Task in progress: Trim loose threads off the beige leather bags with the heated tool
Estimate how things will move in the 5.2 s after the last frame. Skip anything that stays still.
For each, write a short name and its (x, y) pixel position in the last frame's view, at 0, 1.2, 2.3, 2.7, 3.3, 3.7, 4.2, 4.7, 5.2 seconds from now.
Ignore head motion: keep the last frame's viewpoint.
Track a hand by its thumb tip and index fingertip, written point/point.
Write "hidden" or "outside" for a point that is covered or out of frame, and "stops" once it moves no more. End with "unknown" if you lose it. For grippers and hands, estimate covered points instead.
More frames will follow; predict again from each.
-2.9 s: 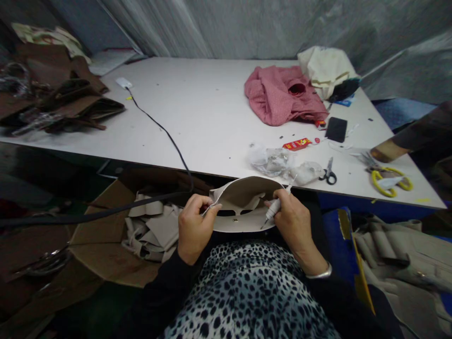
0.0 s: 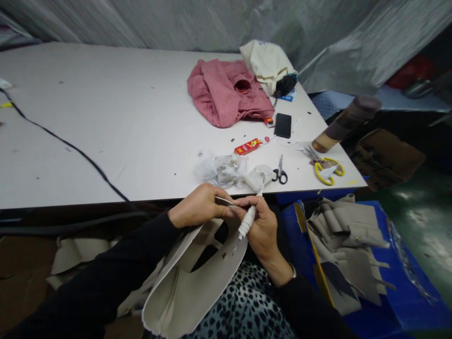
beige leather bag: (196, 273) (213, 261) (212, 262) (214, 252) (211, 247) (204, 248) (206, 251) (206, 253) (206, 257)
white wrapped pen-like tool: (247, 221) (265, 191) (275, 199) (277, 196) (271, 191) (268, 194) (275, 183) (268, 183) (268, 181)
left hand: (235, 213)/(236, 210) (237, 211)/(239, 210) (238, 212)/(239, 213) (240, 212)/(239, 214) (235, 194)/(231, 195) (230, 191)/(225, 191) (234, 195)/(229, 194) (234, 196)/(230, 196) (234, 199)/(231, 198)
right hand: (234, 208)/(240, 206) (251, 183)/(259, 187) (251, 197)/(249, 206) (259, 191)/(254, 203) (254, 182)/(259, 187) (252, 184)/(260, 190) (252, 179)/(246, 192) (246, 181)/(242, 192) (247, 180)/(244, 191)

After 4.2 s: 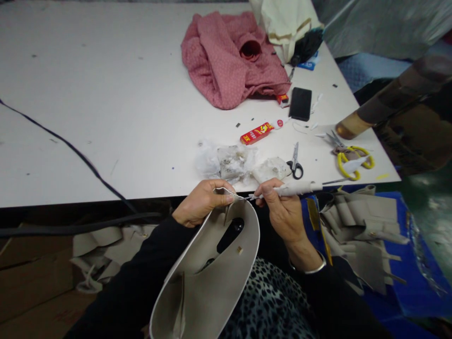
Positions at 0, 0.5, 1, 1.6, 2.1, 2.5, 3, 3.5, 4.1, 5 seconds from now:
beige leather bag: (208, 268) (208, 270) (208, 275) (208, 280) (204, 320) (198, 335) (194, 327) (194, 331) (188, 302) (157, 307)
white wrapped pen-like tool: (294, 189) (284, 187) (284, 186) (307, 244) (282, 242) (273, 264) (271, 267) (273, 280) (251, 228) (303, 278)
left hand: (240, 200)/(234, 196) (240, 201)/(235, 198) (240, 204)/(236, 201) (235, 203)/(230, 202) (230, 226)/(232, 221) (222, 238)/(218, 223) (222, 266)/(224, 232) (223, 273)/(225, 241) (201, 242)/(211, 223) (74, 246)/(80, 256)
right hand: (263, 185)/(255, 197) (256, 185)/(250, 195) (257, 184)/(252, 195) (265, 221)/(253, 208) (253, 225)/(241, 221) (219, 258)/(238, 240) (227, 253)/(238, 249) (231, 254)/(240, 257) (209, 222)/(217, 220) (269, 245)/(259, 230)

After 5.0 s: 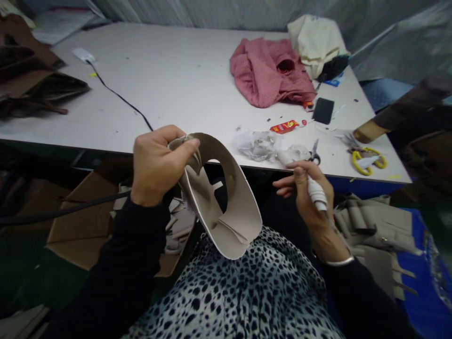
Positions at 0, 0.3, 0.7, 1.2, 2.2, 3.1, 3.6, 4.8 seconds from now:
beige leather bag: (220, 196) (231, 199) (237, 197) (233, 197) (215, 216) (243, 190) (254, 191) (259, 176)
white wrapped pen-like tool: (316, 192) (294, 226) (280, 228) (284, 227) (288, 209) (333, 176) (329, 170) (367, 161)
left hand: (195, 142)/(191, 151) (201, 156)/(199, 167) (208, 160)/(204, 177) (191, 180)/(192, 195) (231, 149)/(235, 151) (273, 169)/(270, 173) (279, 168)/(277, 172) (273, 162)/(267, 171)
right hand: (297, 167)/(287, 170) (270, 214)/(280, 205) (263, 225)/(279, 220) (268, 210)/(277, 212) (266, 191)/(276, 190) (313, 157)/(299, 158) (305, 157)/(302, 161) (364, 155)/(377, 157)

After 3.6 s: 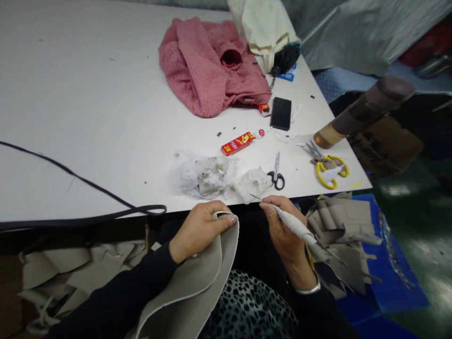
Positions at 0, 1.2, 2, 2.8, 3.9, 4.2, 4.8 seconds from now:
beige leather bag: (196, 282) (208, 239) (198, 271) (196, 276) (197, 275) stops
white wrapped pen-like tool: (295, 226) (333, 177) (337, 191) (267, 215) (271, 212) (270, 213) (278, 207)
small white glue bottle: (330, 174) (329, 169) (330, 177) (295, 196) (297, 194) (296, 193) (295, 189)
left hand: (235, 219)/(233, 224) (226, 211)/(222, 220) stops
right hand: (263, 206)/(261, 207) (329, 171)/(342, 171) (323, 180)/(334, 175) (275, 207)/(261, 198) (276, 206)/(265, 197) (277, 206)/(264, 197) (267, 199)/(269, 193)

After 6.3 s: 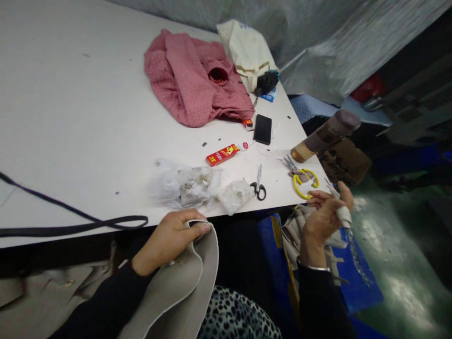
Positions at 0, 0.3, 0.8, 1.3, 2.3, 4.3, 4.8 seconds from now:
beige leather bag: (178, 287) (174, 300) (167, 315) (170, 323) (168, 330) outside outside
white wrapped pen-like tool: (343, 211) (285, 218) (272, 219) (264, 228) (244, 216) outside (221, 290)
left hand: (209, 226)/(207, 231) (208, 226)/(209, 228) (209, 229)/(208, 231) (213, 237)/(211, 236) (213, 243)/(213, 242) unknown
right hand: (337, 198)/(333, 185) (265, 204)/(259, 203) (249, 209)/(246, 209) (238, 220)/(234, 225) (220, 220)/(219, 231) outside/(222, 338) (195, 298)/(222, 280)

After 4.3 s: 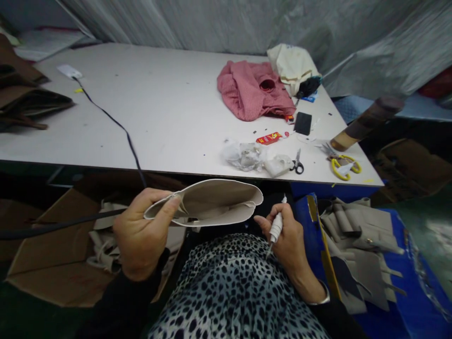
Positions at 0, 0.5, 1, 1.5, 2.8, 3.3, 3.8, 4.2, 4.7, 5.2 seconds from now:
beige leather bag: (210, 203) (218, 212) (214, 209) (214, 226) (217, 227) (232, 207) stops
white wrapped pen-like tool: (276, 227) (268, 208) (275, 229) (267, 230) (290, 196) (314, 175) (308, 172) (309, 178) (301, 183) (297, 175)
left hand: (179, 199)/(178, 202) (187, 213)/(188, 219) (169, 209)/(172, 214) (162, 222)/(157, 230) (251, 193)/(249, 193) (263, 180)/(260, 180) (265, 182)/(261, 184) (264, 184)/(261, 185) stops
right hand: (257, 216)/(272, 218) (252, 206)/(268, 206) (255, 217)/(267, 219) (250, 218)/(261, 219) (277, 184)/(275, 184) (293, 164)/(291, 168) (288, 164)/(287, 168) (288, 170)/(283, 177) (279, 177)/(274, 182) (276, 172)/(272, 178)

